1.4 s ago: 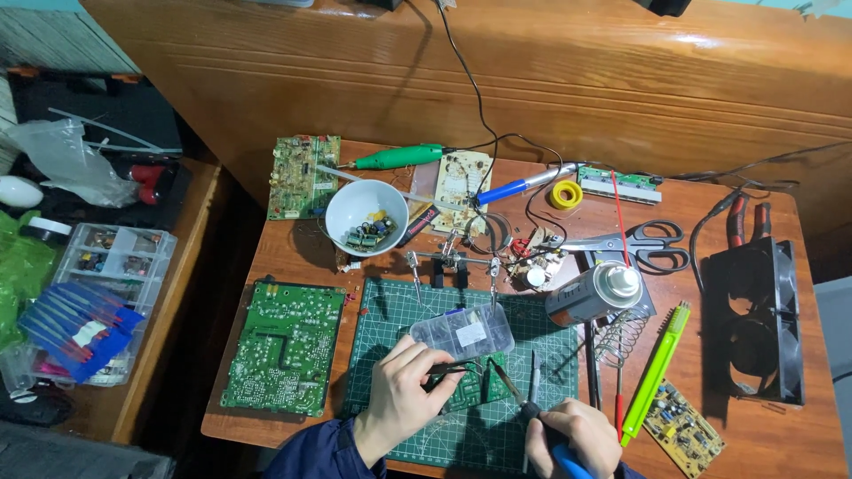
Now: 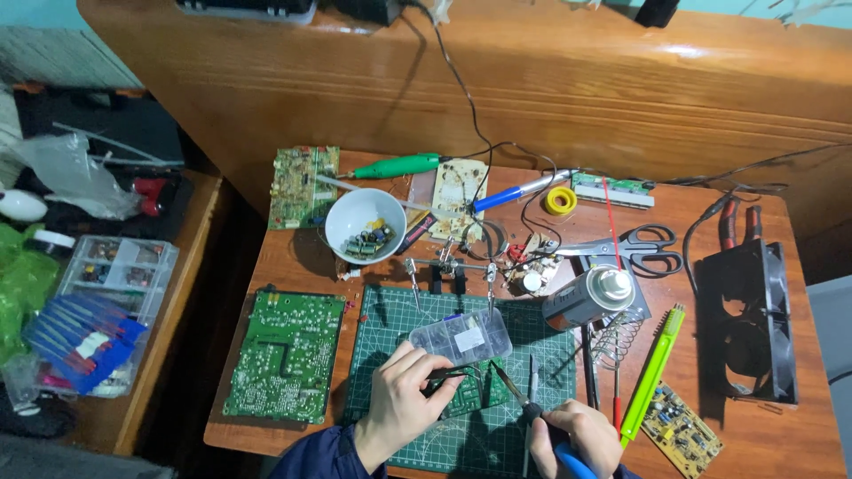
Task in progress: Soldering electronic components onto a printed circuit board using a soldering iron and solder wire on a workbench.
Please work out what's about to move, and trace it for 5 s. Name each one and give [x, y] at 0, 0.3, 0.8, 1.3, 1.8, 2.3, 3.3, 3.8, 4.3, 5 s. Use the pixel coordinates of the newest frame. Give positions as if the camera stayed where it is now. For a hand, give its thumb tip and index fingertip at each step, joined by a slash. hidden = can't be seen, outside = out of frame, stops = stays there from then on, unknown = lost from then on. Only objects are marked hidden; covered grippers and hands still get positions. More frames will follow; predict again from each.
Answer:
blue-handled soldering iron: [546, 428] [551, 429] [585, 453] [597, 452] [599, 453] [595, 451] [583, 448] [586, 465] stops
black tweezers: [447, 374] [448, 373] [445, 370] hidden hidden hidden [444, 402] [412, 373] [405, 370] [394, 383]
slim silver craft knife: [531, 386] [531, 386] [531, 386] [531, 386] [547, 431] [539, 413] stops
left hand: [460, 376]/[446, 369] [461, 376]/[447, 369] [460, 376]/[446, 369] [458, 414]/[467, 423] outside/[516, 475] outside [474, 422]/[436, 402] [421, 380]/[417, 374] [409, 382]/[407, 357] [405, 391]/[389, 370]
right hand: [534, 412]/[542, 427] [541, 411]/[547, 427] [587, 441]/[595, 467] [603, 439]/[598, 455] [603, 441]/[595, 452] [602, 437]/[595, 451] [584, 443]/[588, 433] [586, 454]/[588, 464] [583, 451]/[583, 460] [579, 450]/[580, 454]

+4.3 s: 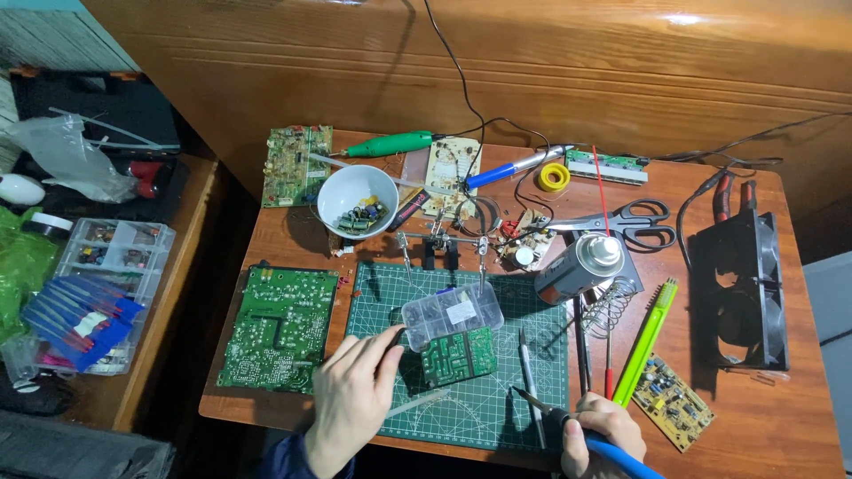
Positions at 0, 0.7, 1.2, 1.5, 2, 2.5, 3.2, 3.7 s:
blue-handled soldering iron: [572, 426] [570, 425] [575, 411] [550, 392] [545, 392] stops
black tweezers: [395, 339] [386, 355] hidden hidden hidden hidden hidden hidden
left hand: [399, 351]/[398, 327] [397, 362]/[382, 342] [464, 394]/[444, 332] [462, 389]/[450, 332] stops
right hand: [571, 414]/[571, 424] [567, 413]/[568, 419] [581, 405]/[581, 401] [551, 387]/[550, 378] [544, 386]/[548, 378] [536, 384]/[539, 380] stops

